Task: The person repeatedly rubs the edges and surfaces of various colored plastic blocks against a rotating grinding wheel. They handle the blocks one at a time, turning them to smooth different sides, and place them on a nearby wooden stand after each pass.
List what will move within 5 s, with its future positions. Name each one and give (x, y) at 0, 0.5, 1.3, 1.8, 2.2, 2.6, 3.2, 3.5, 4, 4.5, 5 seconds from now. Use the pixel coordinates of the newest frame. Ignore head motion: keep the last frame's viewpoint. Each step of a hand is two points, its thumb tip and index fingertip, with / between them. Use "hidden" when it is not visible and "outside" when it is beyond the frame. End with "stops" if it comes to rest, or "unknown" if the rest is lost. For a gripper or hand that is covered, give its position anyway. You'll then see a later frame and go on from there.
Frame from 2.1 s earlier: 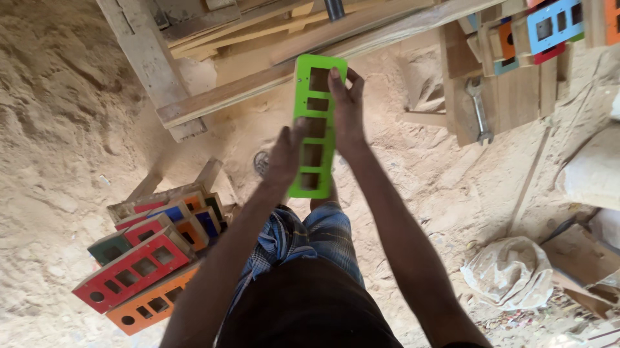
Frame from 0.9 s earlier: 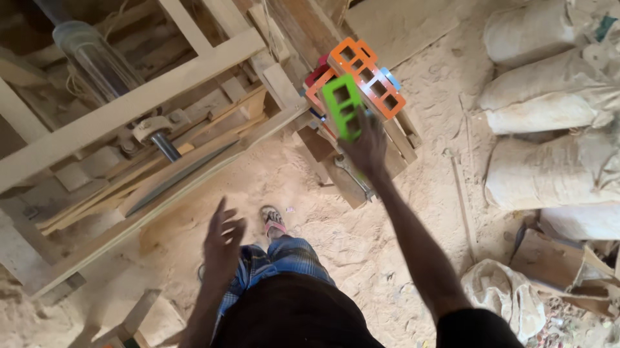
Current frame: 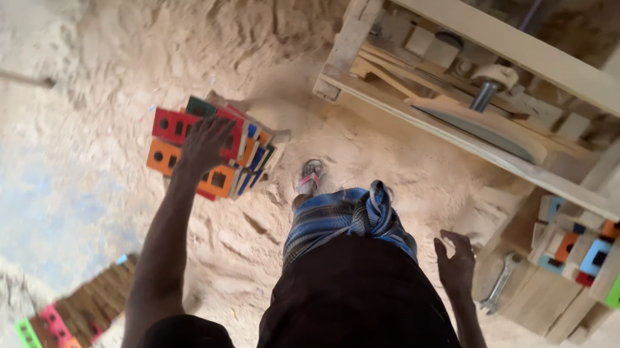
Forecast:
red block with cutouts: (197, 130) (367, 153) (439, 175) (435, 178) (483, 174) (444, 185) (407, 147) (407, 147) (443, 181) (436, 207) (445, 179)
left hand: (220, 153)/(231, 121) (380, 136)/(365, 94) (464, 130)/(451, 132) (471, 130)/(452, 132) (466, 132)/(458, 135) (474, 142)/(470, 145) (436, 128)/(406, 137) (437, 129)/(406, 139) (461, 166)/(451, 152) (486, 198)/(505, 165) (454, 136)/(450, 138)
right hand: (438, 243)/(445, 234) (402, 232)/(448, 215) (484, 226)/(482, 218) (465, 234)/(459, 224) (548, 203)/(544, 202) (495, 160)/(515, 143) (489, 154)/(484, 150) (490, 152)/(488, 153) (503, 150)/(500, 156) (500, 196)/(524, 168) (498, 226)/(509, 220)

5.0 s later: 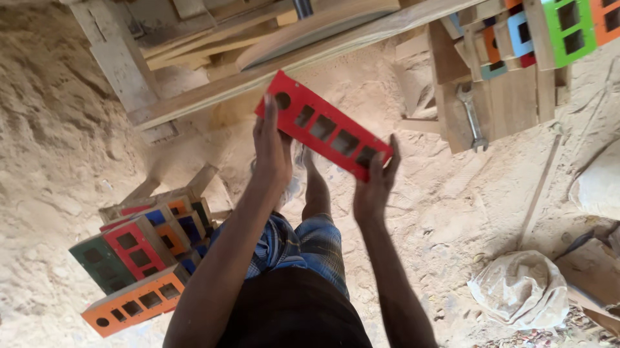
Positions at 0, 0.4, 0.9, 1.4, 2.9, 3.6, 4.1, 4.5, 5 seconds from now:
red block with cutouts: (325, 128) (317, 109) (307, 116) (324, 111) (271, 199) (607, 100) outside outside outside
orange block with cutouts: (136, 304) (136, 304) (136, 304) (136, 304) (136, 304) (136, 304) (136, 304) (167, 273) (215, 202)
left hand: (268, 106)/(280, 100) (272, 77)/(279, 79) (270, 76)/(269, 88) (290, 86)/(301, 82) (286, 144)/(263, 99) (359, 180)/(338, 141) (184, 331)/(174, 336) (138, 289)/(134, 321) (165, 208)/(134, 208)
right hand: (381, 155)/(390, 135) (385, 132)/(375, 125) (375, 146)/(371, 136) (351, 87)/(364, 53) (326, 120)/(337, 112) (595, 103)/(575, 90) outside (480, 83)/(484, 77) (276, 251)/(276, 206)

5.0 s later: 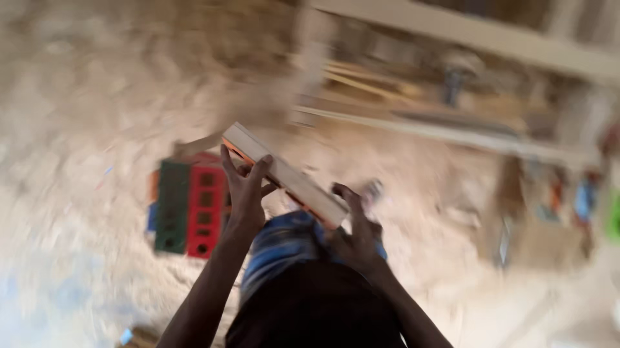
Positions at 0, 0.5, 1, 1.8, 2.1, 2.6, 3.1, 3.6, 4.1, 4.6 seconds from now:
red block with cutouts: (618, 134) outside stops
orange block with cutouts: (284, 177) (404, 155) (424, 149) (436, 135) (401, 173) (363, 139) (364, 151) (415, 168) (426, 168) (395, 152)
left hand: (264, 162)/(221, 151) (392, 113)/(390, 123) (407, 112)/(400, 117) (400, 117)/(397, 115) (413, 131)/(408, 131) (377, 124)/(346, 138) (366, 140)/(345, 147) (436, 145)/(427, 115) (387, 143)/(373, 128) (396, 109)/(373, 114)
right hand: (333, 234)/(354, 198) (446, 197)/(438, 191) (464, 179)/(463, 167) (491, 147)/(497, 147) (431, 142)/(445, 118) (432, 131)/(427, 124) (428, 124)/(426, 127) (450, 139)/(463, 131) (478, 189)/(496, 181) (441, 190)/(434, 180)

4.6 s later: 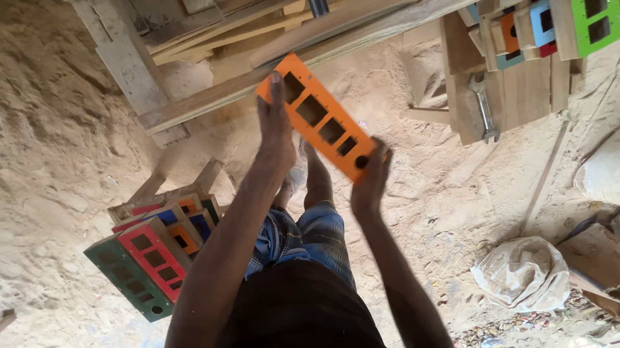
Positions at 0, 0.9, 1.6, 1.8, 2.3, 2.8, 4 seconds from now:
orange block with cutouts: (322, 118) (354, 86) (268, 129) (258, 121) (297, 140) (364, 218) outside
left hand: (278, 82)/(271, 90) (295, 89)/(305, 78) (261, 131)/(259, 126) (255, 113)/(251, 127) (296, 131)/(294, 135) (342, 161)/(320, 115) (153, 300)/(137, 304)
right hand: (381, 148)/(372, 136) (426, 74)/(432, 74) (320, 96)/(328, 79) (318, 91)/(325, 80) (318, 75)/(327, 78) (364, 149)/(371, 129) (512, 115)/(514, 109)

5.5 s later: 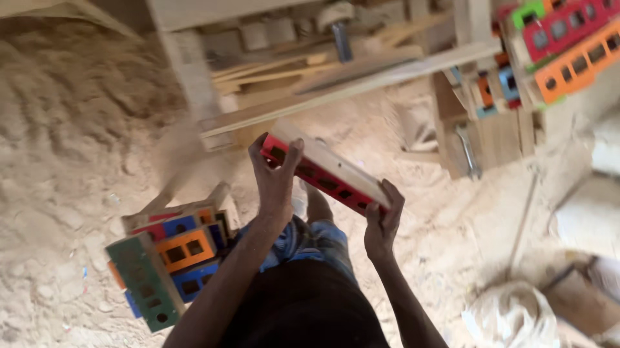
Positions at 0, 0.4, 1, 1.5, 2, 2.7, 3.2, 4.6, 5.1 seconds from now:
red block with cutouts: (325, 176) (340, 145) (335, 139) (360, 114) (333, 156) (300, 146) (350, 161) (324, 155) (376, 159)
left hand: (292, 146)/(271, 135) (310, 111)/(307, 111) (316, 97)/(301, 111) (315, 108)/(318, 110) (323, 124)/(316, 130) (298, 133)/(288, 149) (343, 139)/(323, 119) (332, 156)/(315, 133) (382, 161)/(368, 137)
right hand: (374, 202)/(385, 183) (390, 172)/(382, 167) (385, 167)/(378, 163) (412, 109)/(416, 108) (351, 111)/(357, 90) (352, 108)/(353, 107) (367, 115)/(376, 115) outside (448, 141)/(430, 142)

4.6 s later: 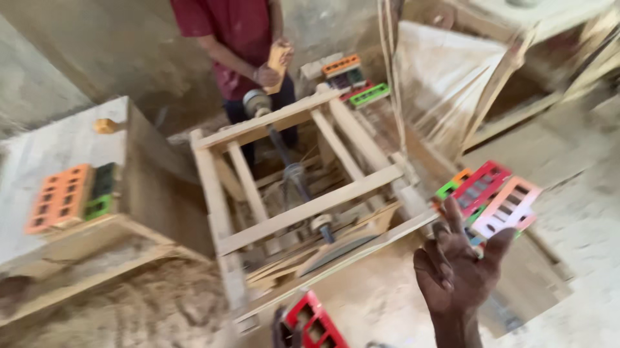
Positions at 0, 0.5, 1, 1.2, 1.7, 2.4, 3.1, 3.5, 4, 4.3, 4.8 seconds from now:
red block with cutouts: (316, 327) (366, 321) (396, 319) (380, 322) (386, 325) (406, 339) (391, 330) (380, 294) (329, 284) (316, 288) (323, 275)
left hand: (308, 324)/(292, 305) (356, 322)/(338, 301) (384, 307)/(367, 290) (366, 312)/(346, 295) (376, 314)/(356, 295) (398, 343)/(387, 315) (371, 329)/(359, 314) (321, 311)/(332, 308) (304, 267)/(303, 267) (291, 263)/(291, 271) (294, 259)/(296, 270)
right hand: (499, 232)/(439, 210) (425, 291)/(414, 295) (521, 247)/(481, 235) (507, 239)/(473, 235) (432, 289)/(418, 289) (403, 339)/(392, 302) (403, 308)/(392, 288) (423, 283)/(421, 272) (367, 304)/(367, 298) (350, 310)/(349, 306) (360, 281)/(359, 281)

